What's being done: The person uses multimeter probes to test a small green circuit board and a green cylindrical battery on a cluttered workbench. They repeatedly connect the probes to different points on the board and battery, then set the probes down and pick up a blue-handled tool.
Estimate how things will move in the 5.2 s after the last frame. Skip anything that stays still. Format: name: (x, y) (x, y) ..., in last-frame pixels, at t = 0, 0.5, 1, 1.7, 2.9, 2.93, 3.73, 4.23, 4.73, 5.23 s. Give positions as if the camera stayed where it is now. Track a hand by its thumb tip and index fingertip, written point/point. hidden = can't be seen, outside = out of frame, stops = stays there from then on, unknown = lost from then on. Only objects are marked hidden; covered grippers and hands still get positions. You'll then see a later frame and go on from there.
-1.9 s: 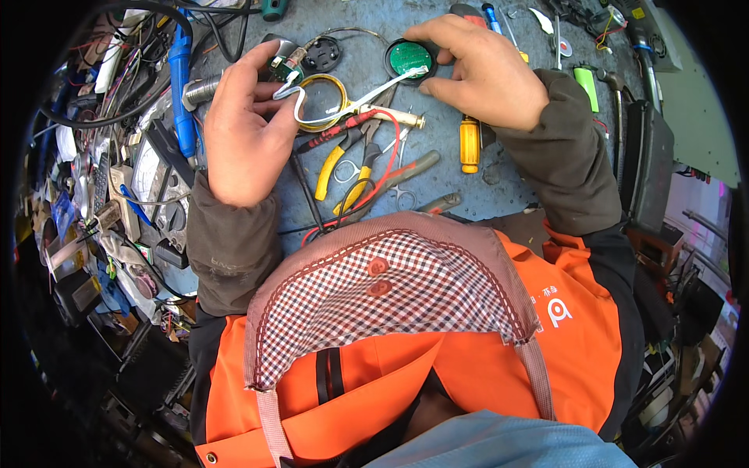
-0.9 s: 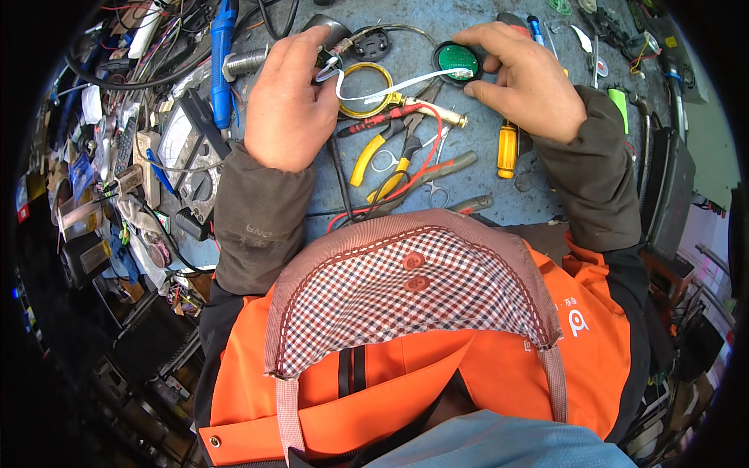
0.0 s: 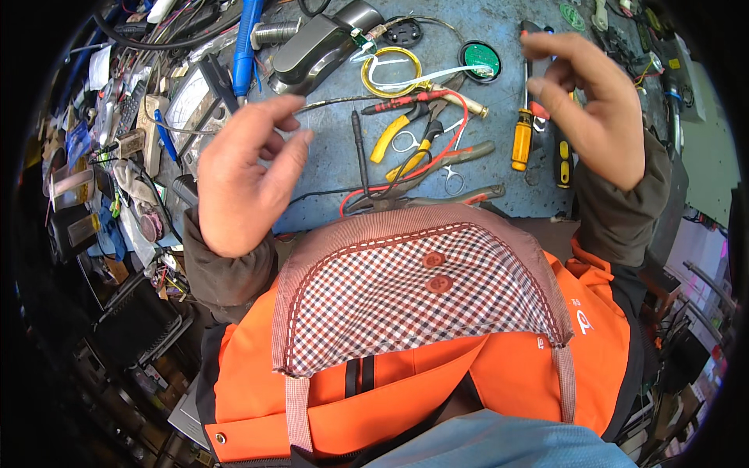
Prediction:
red multimeter probe: (396, 104) (396, 104) (412, 132) (435, 176) (537, 183) (537, 182) hidden hidden (489, 115) (449, 89)
black multimeter probe: (360, 150) (356, 140) (350, 151) (439, 181) (526, 174) (527, 173) (527, 188) (531, 201) (488, 84) (472, 51)
left hand: (302, 141)/(299, 106) (366, 146)/(356, 117) (338, 169)/(359, 152) (406, 190)/(422, 159) (365, 41)/(378, 20) (367, 42)/(379, 21) (376, 49)/(358, 14) (371, 61)/(351, 16) (371, 66)/(353, 22) (369, 65)/(357, 22)
right hand: (540, 89)/(524, 45) (482, 124)/(455, 103) (430, 218)/(431, 161) (421, 199)/(419, 167) (497, 188)/(505, 170) (498, 188)/(506, 170) (507, 189)/(513, 166) (507, 176)/(513, 160) (448, 77)/(430, 52) (420, 50)/(415, 43)

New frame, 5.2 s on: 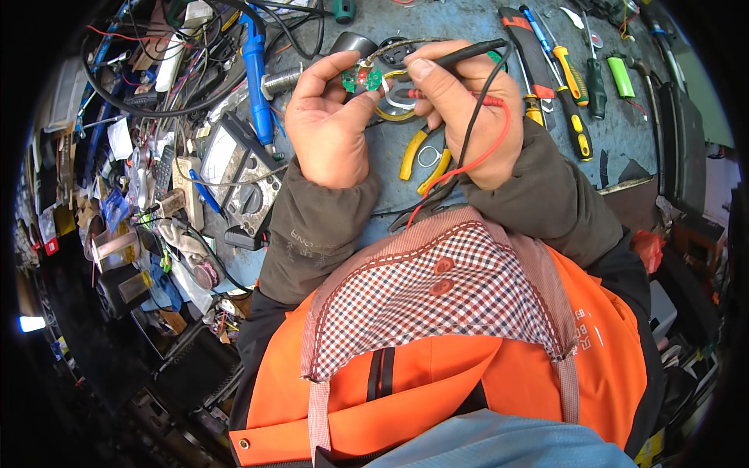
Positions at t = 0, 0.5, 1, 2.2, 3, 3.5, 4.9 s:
small green circuit board: (362, 80) (373, 78) (374, 82) (381, 82) (380, 84) (380, 84) hidden
black multimeter probe: (456, 57) (455, 54) (460, 61) (474, 58) (469, 51) (467, 53) hidden
left hand: (375, 92)/(352, 55) (388, 94)/(361, 54) (386, 97)/(367, 54) (391, 96)/(372, 60) stops
right hand: (413, 70)/(406, 64) (416, 65)/(408, 61) (420, 71)/(412, 65) (438, 61)/(425, 58) (445, 53)/(426, 51) (437, 56)/(423, 57) unknown

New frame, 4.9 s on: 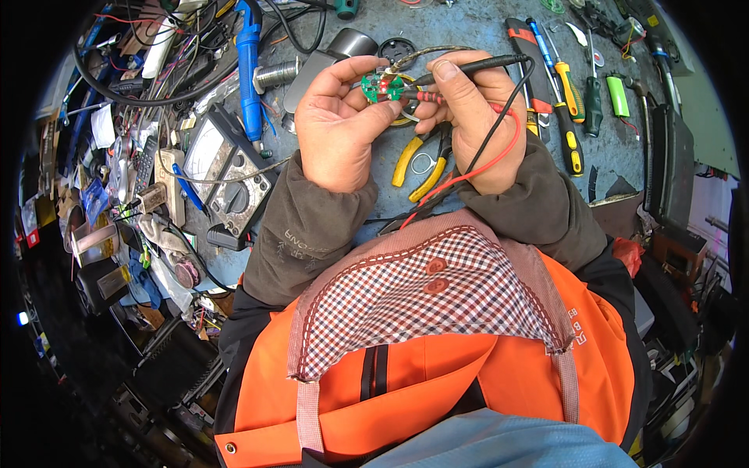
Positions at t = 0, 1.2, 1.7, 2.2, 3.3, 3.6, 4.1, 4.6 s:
red multimeter probe: hidden (464, 107) (472, 114) (465, 83) (449, 90) (460, 75) stops
black multimeter probe: hidden (481, 76) (492, 107) (498, 114) (480, 111) (472, 109) stops

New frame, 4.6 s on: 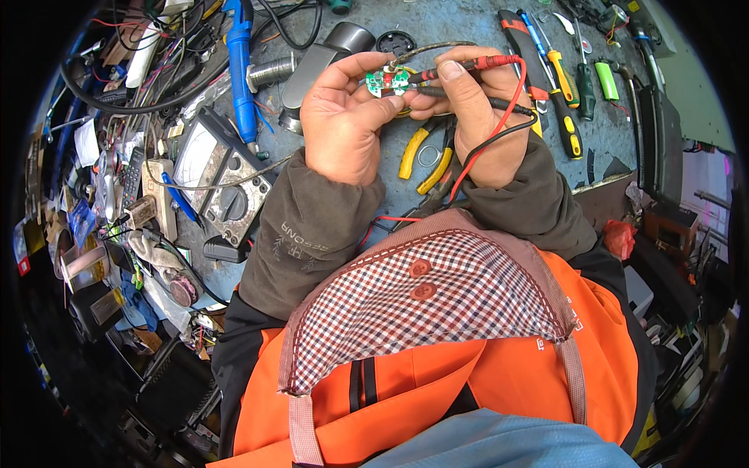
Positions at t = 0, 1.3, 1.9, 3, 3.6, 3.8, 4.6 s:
red multimeter probe: (468, 67) (453, 67) stops

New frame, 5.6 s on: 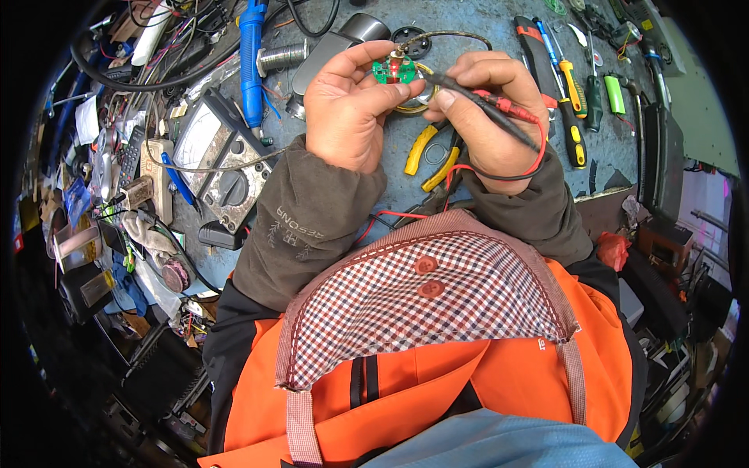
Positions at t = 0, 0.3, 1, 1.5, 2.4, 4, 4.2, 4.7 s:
small green circuit board: (394, 70) (392, 70) (391, 67) (380, 59) (394, 70) stops
red multimeter probe: (497, 103) (501, 109) (501, 106) (524, 116) (487, 101) stops
black multimeter probe: (480, 103) (486, 83) (492, 79) (516, 62) (494, 61) stops
left hand: (400, 85)/(392, 47) (404, 84)/(389, 46) (399, 82)/(391, 44) (390, 73)/(378, 32) (401, 84)/(392, 44) (407, 86)/(393, 45) stops
right hand: (442, 96)/(458, 76) (454, 87)/(447, 60) (457, 79)/(446, 58) (468, 78)/(462, 57) (455, 66)/(445, 53) (452, 64)/(441, 58) (442, 66)/(445, 55) (446, 65)/(444, 56)

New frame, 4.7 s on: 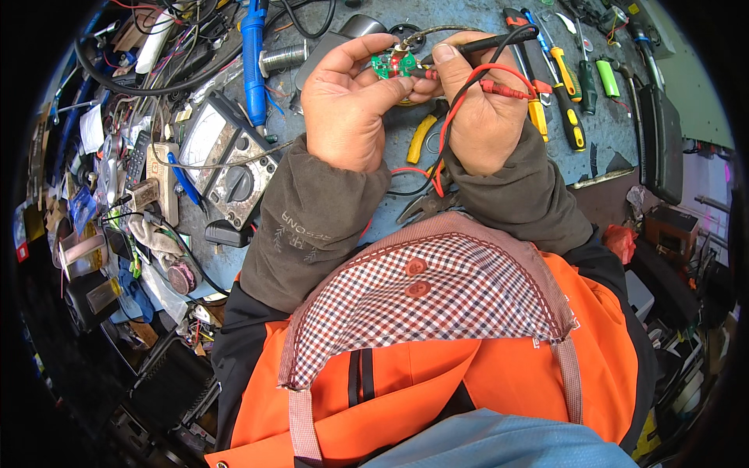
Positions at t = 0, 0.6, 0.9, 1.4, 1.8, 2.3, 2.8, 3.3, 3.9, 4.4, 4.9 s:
red multimeter probe: (477, 84) (479, 85) (480, 85) (482, 86) (481, 85) (490, 89) (517, 101) (477, 98) (428, 115) (411, 119) (483, 58)
black multimeter probe: (483, 44) (486, 45) (487, 45) (488, 46) (486, 45) (490, 51) (493, 86) (497, 113) (452, 148) (458, 150) (491, 97)

